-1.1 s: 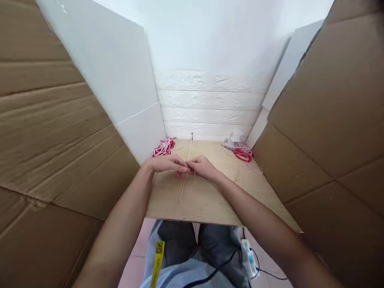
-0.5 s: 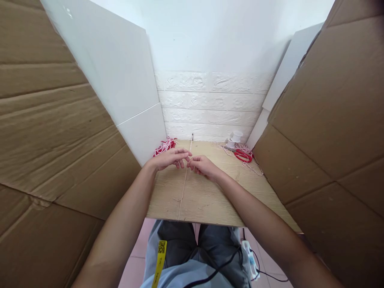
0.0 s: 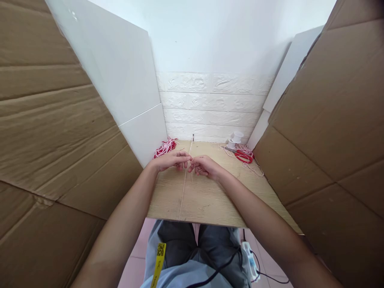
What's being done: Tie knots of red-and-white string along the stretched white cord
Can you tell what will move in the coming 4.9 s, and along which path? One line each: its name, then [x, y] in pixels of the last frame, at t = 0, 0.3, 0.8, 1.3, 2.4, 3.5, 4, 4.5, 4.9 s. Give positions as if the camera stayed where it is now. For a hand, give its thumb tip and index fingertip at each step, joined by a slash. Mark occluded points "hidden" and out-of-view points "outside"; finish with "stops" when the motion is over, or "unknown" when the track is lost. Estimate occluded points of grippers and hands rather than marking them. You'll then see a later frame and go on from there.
left hand: [191, 159]/[192, 163] [190, 160]/[186, 167] [189, 165]/[184, 171] [186, 172]/[183, 174] [191, 167]/[186, 173] [189, 169]/[182, 172] [185, 175]/[184, 173] stops
right hand: [190, 162]/[190, 167] [194, 163]/[196, 166] [200, 169]/[201, 171] [201, 164]/[206, 173] [201, 171]/[204, 171] [194, 175]/[190, 175] [197, 171]/[191, 171] [200, 181]/[196, 177] [198, 181]/[196, 178]

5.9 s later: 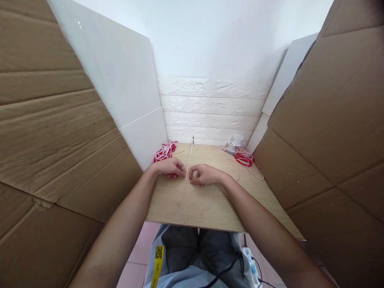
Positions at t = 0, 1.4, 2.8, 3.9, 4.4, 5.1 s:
left hand: [186, 177]/[184, 177] [181, 178]/[183, 178] [180, 168]/[178, 170] [184, 162]/[181, 165] [185, 163]/[180, 166] [184, 156]/[180, 159]
right hand: [193, 184]/[191, 181] [191, 178]/[190, 178] [193, 178]/[191, 177] [194, 181]/[193, 176] [195, 181]/[195, 176] [194, 169]/[189, 164]

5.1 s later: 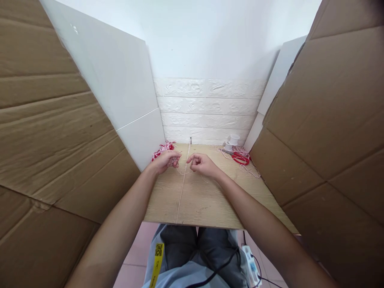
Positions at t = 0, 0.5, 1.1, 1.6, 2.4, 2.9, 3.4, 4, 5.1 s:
left hand: [182, 156]/[178, 159] [183, 160]/[181, 164] [184, 170]/[180, 174] [185, 172]/[176, 173] [183, 171]/[174, 171] [181, 171]/[173, 169] [183, 167]/[174, 170] [186, 174]/[175, 171] [191, 161]/[192, 162]
right hand: [192, 169]/[187, 164] [191, 168]/[186, 164] [191, 170]/[187, 166] [190, 171]/[188, 172] [191, 172]/[192, 177] [191, 172]/[192, 176] [192, 171]/[195, 174] [193, 167]/[194, 170] [187, 166]/[189, 170]

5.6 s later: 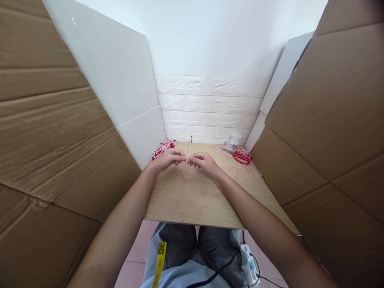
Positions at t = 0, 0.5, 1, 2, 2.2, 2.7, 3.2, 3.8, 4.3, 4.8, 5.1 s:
left hand: [187, 160]/[185, 162] [187, 162]/[185, 165] [182, 161]/[182, 163] [186, 164]/[185, 167] [185, 165]/[185, 167] [185, 164]/[183, 166] [185, 166]/[182, 168] [186, 170]/[185, 174] [186, 175]/[184, 179] stops
right hand: [189, 158]/[188, 165] [188, 161]/[189, 166] [195, 158]/[195, 162] [185, 165]/[186, 162] [185, 164]/[186, 162] [196, 157]/[193, 154] [211, 149]/[210, 144] [196, 163]/[191, 162] [209, 167]/[208, 164] [208, 164]/[206, 161] [205, 167]/[204, 165]

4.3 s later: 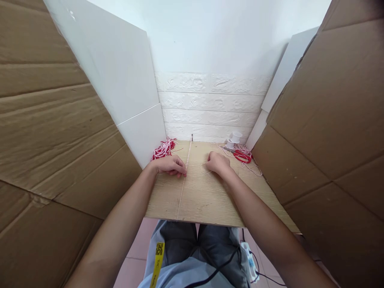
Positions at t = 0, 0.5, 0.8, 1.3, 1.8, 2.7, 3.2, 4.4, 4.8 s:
left hand: [187, 173]/[185, 177] [187, 175]/[184, 177] [187, 175]/[184, 177] [187, 175]/[184, 177] [187, 175]/[184, 176] [189, 159]/[184, 163] [190, 163]/[184, 167] [186, 167]/[186, 171] [187, 168]/[184, 171]
right hand: [209, 165]/[209, 163] [208, 162]/[206, 160] [206, 166]/[205, 164] [202, 158]/[202, 159] [204, 161]/[203, 159] [198, 156]/[200, 162] [203, 155]/[198, 153] [195, 191]/[188, 197] [193, 189]/[187, 193]

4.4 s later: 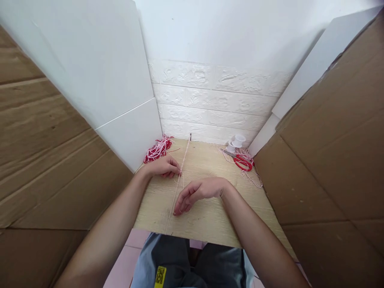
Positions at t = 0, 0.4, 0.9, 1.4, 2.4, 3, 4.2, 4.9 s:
left hand: [181, 173]/[180, 177] [181, 174]/[178, 177] [179, 178]/[177, 180] [176, 182]/[173, 182] [178, 182]/[177, 181] [177, 180]/[178, 180] [184, 171]/[174, 173] [184, 168]/[172, 171]
right hand: [186, 210]/[179, 214] [184, 208]/[178, 209] [189, 190]/[182, 185] [185, 187]/[185, 187] [185, 181]/[184, 181] [186, 180]/[186, 180] stops

